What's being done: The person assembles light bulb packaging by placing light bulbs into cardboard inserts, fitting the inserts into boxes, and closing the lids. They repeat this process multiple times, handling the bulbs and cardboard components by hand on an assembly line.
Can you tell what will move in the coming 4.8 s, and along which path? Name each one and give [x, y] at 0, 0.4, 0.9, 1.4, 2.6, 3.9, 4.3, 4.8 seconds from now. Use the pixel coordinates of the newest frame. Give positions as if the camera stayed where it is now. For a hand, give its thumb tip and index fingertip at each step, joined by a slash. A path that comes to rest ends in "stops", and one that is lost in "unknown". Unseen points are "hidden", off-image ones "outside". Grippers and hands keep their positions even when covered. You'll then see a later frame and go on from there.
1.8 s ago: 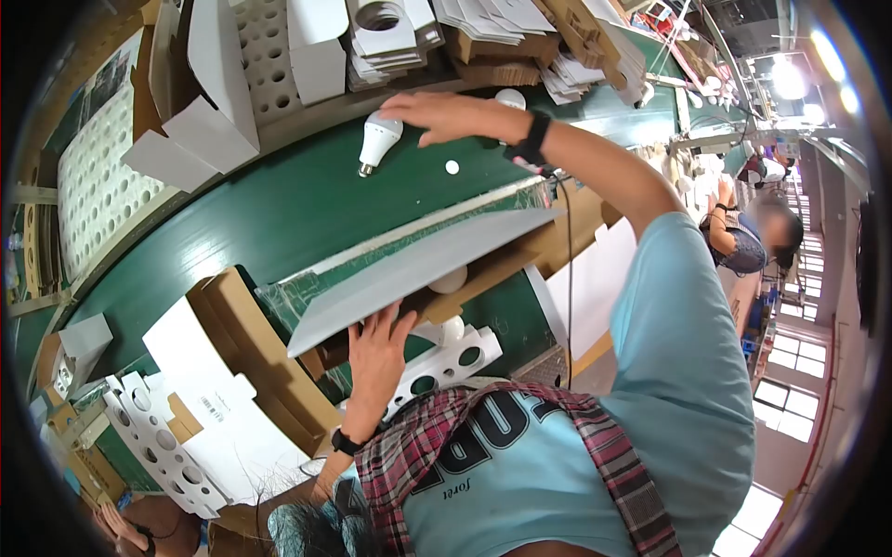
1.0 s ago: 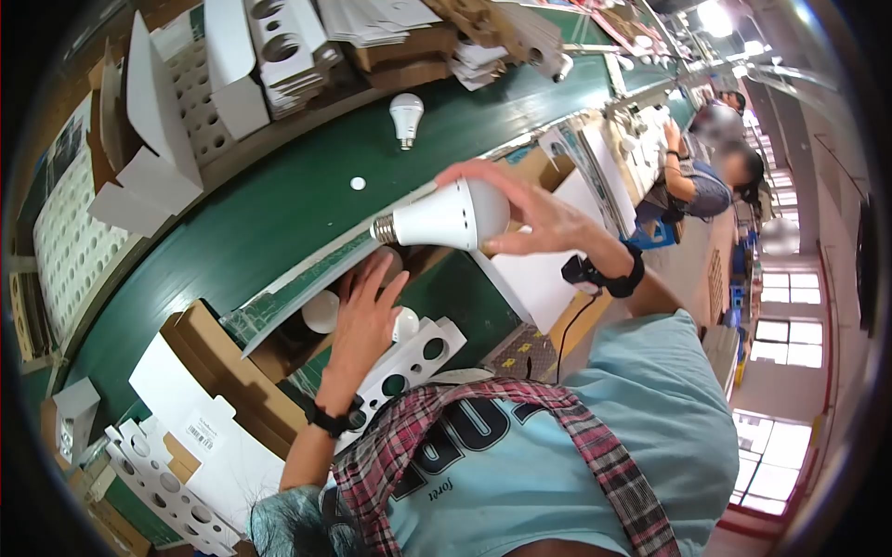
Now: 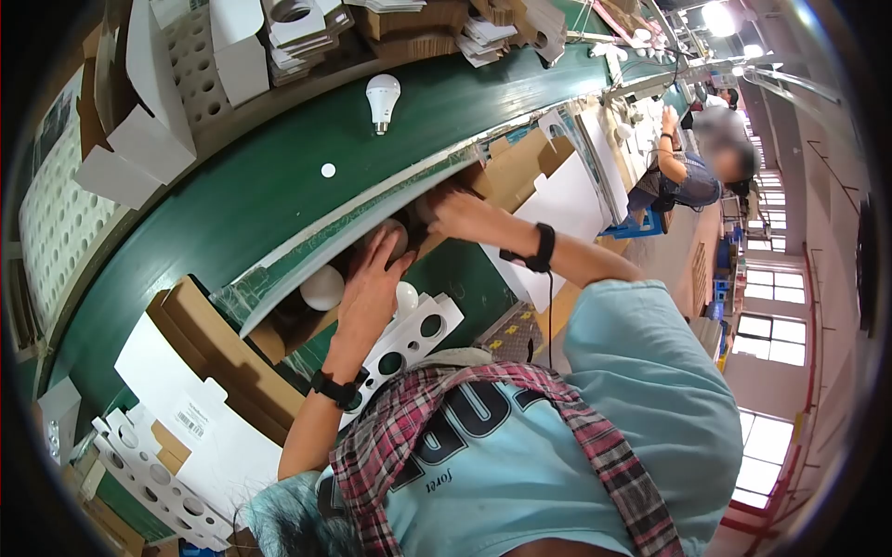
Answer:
white LED bulb: [382, 100] [382, 100] [366, 115] [474, 307] [342, 266] [352, 258] stops
white LED bulb: hidden hidden hidden hidden hidden [542, 71] [506, 58] [536, 127]
white cardboard insert with holes: [401, 351] [401, 351] [401, 351] [401, 351] [401, 351] [401, 351] [396, 353] [420, 355]
left hand: [386, 281]/[410, 255] [389, 279]/[409, 256] [394, 283]/[407, 254] [455, 341]/[427, 257] [318, 327]/[316, 301] [348, 421]/[333, 388] [340, 405]/[333, 392] [371, 435]/[360, 409]
right hand: [428, 225]/[438, 208] [437, 92]/[418, 75] [374, 121]/[355, 117] [496, 315]/[473, 307] [358, 264]/[347, 257] [549, 112]/[542, 106] [487, 81]/[480, 67] [539, 112]/[535, 104]

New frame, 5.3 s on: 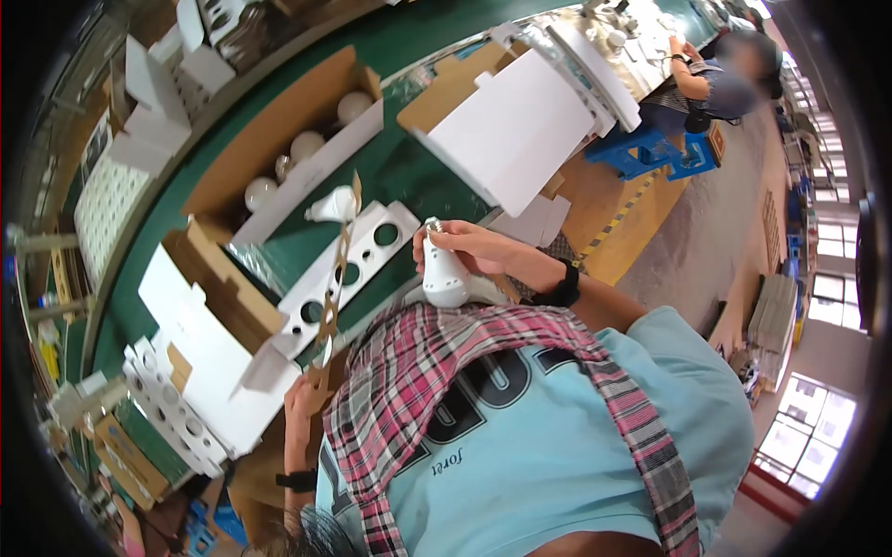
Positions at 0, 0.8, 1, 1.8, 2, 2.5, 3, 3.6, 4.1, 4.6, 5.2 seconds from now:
white LED bulb: [442, 270] [370, 325] [346, 329] [315, 323] [304, 317] [287, 346] [327, 315] [356, 288] [361, 283] [366, 278] [203, 214]
white LED bulb: [332, 206] [332, 206] [332, 206] [332, 206] [332, 206] [330, 208] [413, 183] [435, 183] [433, 179] [433, 186] [318, 107]
white cardboard insert with holes: [337, 278] [282, 224] [285, 225] [260, 212] [242, 210] [240, 204] [361, 221] [399, 206] [400, 204] [402, 202] [281, 141]
left hand: [310, 391]/[318, 376] [280, 328]/[301, 304] [287, 335]/[302, 311] [289, 337]/[283, 310] [277, 321]/[269, 302] [251, 361]/[250, 359] [306, 320]/[302, 314] [345, 290]/[338, 283] [355, 282]/[348, 277] [354, 278]/[346, 272] [213, 227]/[207, 220]
right hand: [430, 239]/[415, 246] [376, 323]/[354, 306] [378, 340]/[336, 305] [345, 337]/[309, 301] [332, 334]/[299, 301] [328, 213]/[324, 195] [395, 190]/[393, 167] [426, 186]/[440, 164] [428, 198]/[449, 172] [433, 192]/[426, 185] [321, 116]/[321, 100]

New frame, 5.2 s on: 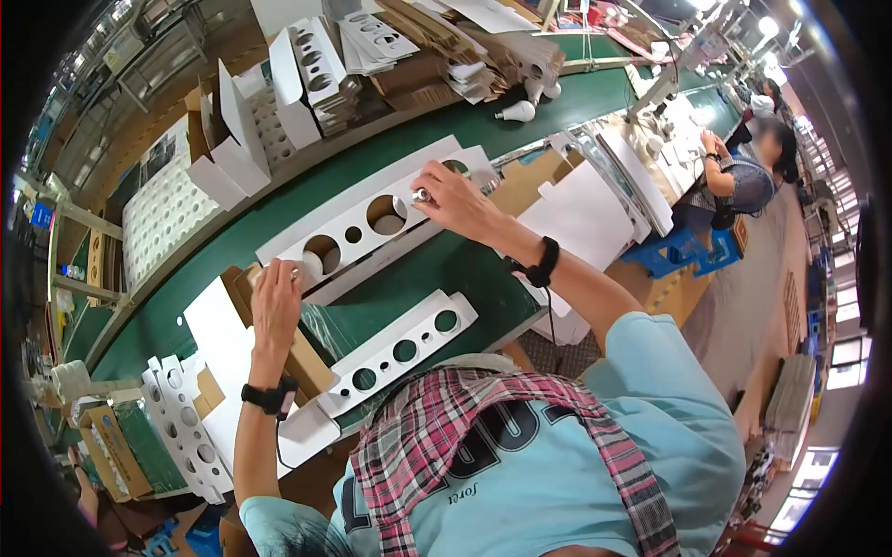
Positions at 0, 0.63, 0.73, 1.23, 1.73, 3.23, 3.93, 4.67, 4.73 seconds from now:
white LED bulb: [302, 269] [310, 272] hidden hidden hidden [319, 283] hidden hidden hidden
white LED bulb: [418, 199] [410, 211] [414, 210] [413, 216] hidden [418, 218] [410, 224] [414, 217] [414, 217]
white cardboard insert with holes: [376, 220] [374, 219] [375, 224] [374, 234] [376, 247] [383, 241] stops
left hand: [301, 281]/[296, 274] [308, 271]/[307, 262] [312, 278]/[313, 270] [311, 278]/[317, 266] [316, 292]/[321, 274] [357, 235]/[355, 227] [364, 258]/[377, 235] [357, 280]/[352, 249] [350, 287]/[341, 256]
right hand: [420, 208]/[422, 194] [413, 202]/[409, 193] [416, 203]/[410, 194] [416, 217]/[419, 209] [418, 235]/[412, 225] [417, 228]/[412, 220] [404, 234]/[402, 224] [459, 208]/[449, 198] [452, 198]/[444, 180]

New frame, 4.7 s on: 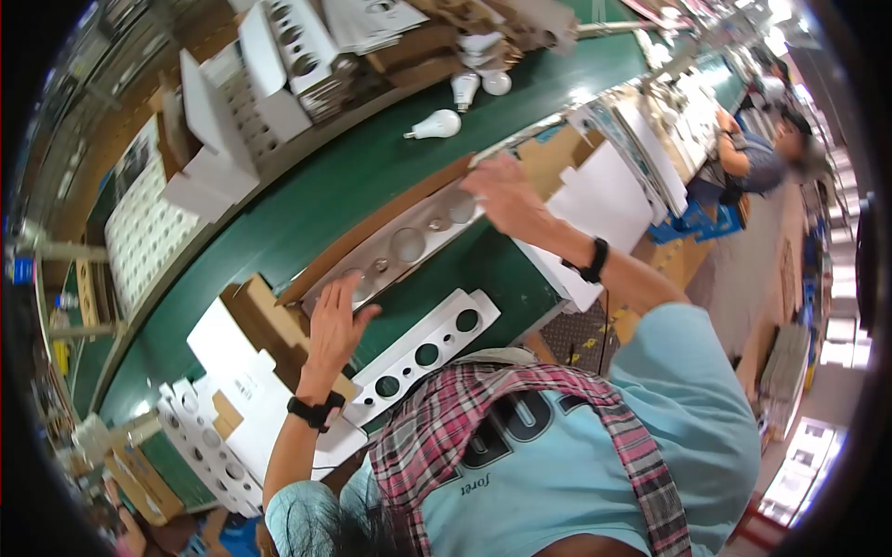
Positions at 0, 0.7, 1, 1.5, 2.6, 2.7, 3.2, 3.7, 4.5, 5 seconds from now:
long white cardboard box: [390, 240] [298, 187] [247, 211] stops
white LED bulb: [461, 206] [368, 156] [302, 174] stops
white LED bulb: [381, 265] [288, 199] [234, 224] stops
white LED bulb: hidden [234, 222] [176, 280] stops
white LED bulb: [436, 224] [343, 169] [280, 189] stops
white cardboard insert with holes: [403, 246] [309, 188] [253, 210] stops
long white cardboard box: [262, 341] [262, 341] [262, 341] [240, 364] [382, 263] [378, 261] [375, 265] [375, 264] [392, 250] [392, 250]
white LED bulb: [435, 125] [435, 125] [435, 125] [392, 146] [428, 245] [398, 260] [365, 278] [367, 283] hidden hidden
white LED bulb: [464, 89] [464, 89] [464, 89] [464, 89] [464, 89] [464, 89] [464, 89] [464, 89] [382, 147] [395, 136]
left hand: [370, 311]/[357, 278] [229, 251]/[234, 237] [223, 290]/[202, 281] [147, 338]/[138, 328] [323, 323]/[297, 298] [326, 323]/[301, 294] [328, 323]/[298, 293] [329, 324]/[299, 294] [391, 300]/[389, 273] [387, 296]/[397, 268]
right hand: [480, 202]/[470, 182] [378, 153]/[389, 147] [378, 136]/[382, 136] [405, 159]/[400, 127] [456, 226]/[426, 234] [404, 242]/[401, 252] [344, 281]/[349, 267] [349, 297]/[347, 253] [379, 139]/[344, 135] [365, 136]/[360, 116]

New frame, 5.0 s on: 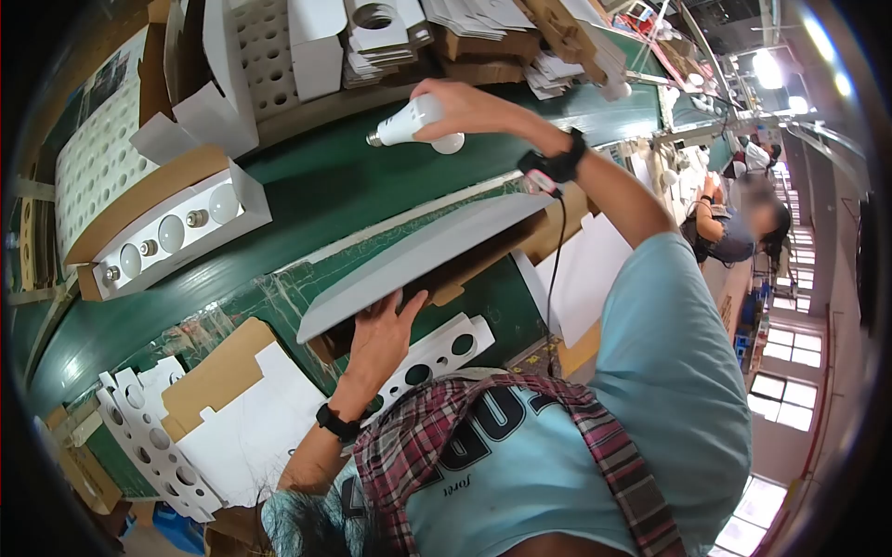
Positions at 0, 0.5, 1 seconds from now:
white LED bulb: [406, 123] [488, 263] [444, 259]
right hand: [423, 135]/[415, 105] [507, 290]/[486, 248] [441, 266]/[432, 241]

